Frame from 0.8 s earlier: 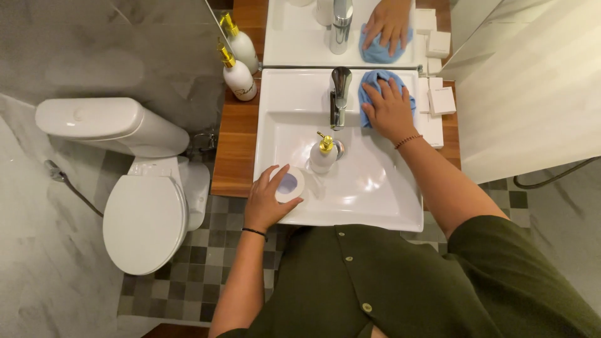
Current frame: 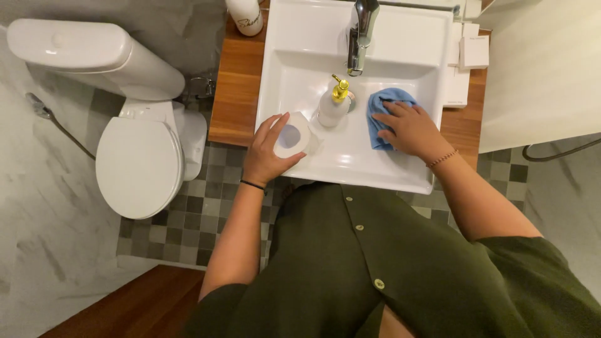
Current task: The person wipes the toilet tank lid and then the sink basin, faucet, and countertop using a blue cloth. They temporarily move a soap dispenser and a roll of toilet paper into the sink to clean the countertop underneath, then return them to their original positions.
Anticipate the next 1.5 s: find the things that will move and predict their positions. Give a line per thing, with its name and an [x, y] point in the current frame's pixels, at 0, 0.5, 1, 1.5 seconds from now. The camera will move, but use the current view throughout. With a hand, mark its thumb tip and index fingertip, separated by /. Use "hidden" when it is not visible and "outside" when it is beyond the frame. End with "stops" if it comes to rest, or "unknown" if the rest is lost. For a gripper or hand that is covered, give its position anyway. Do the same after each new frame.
white toilet paper roll: [292, 135] [311, 152] stops
left hand: [305, 155]/[287, 114] [324, 172]/[309, 130] [327, 164]/[315, 127] [325, 164]/[311, 129]
right hand: [380, 132]/[376, 118] [346, 148]/[342, 136] [344, 166]/[338, 153] [335, 171]/[332, 156]

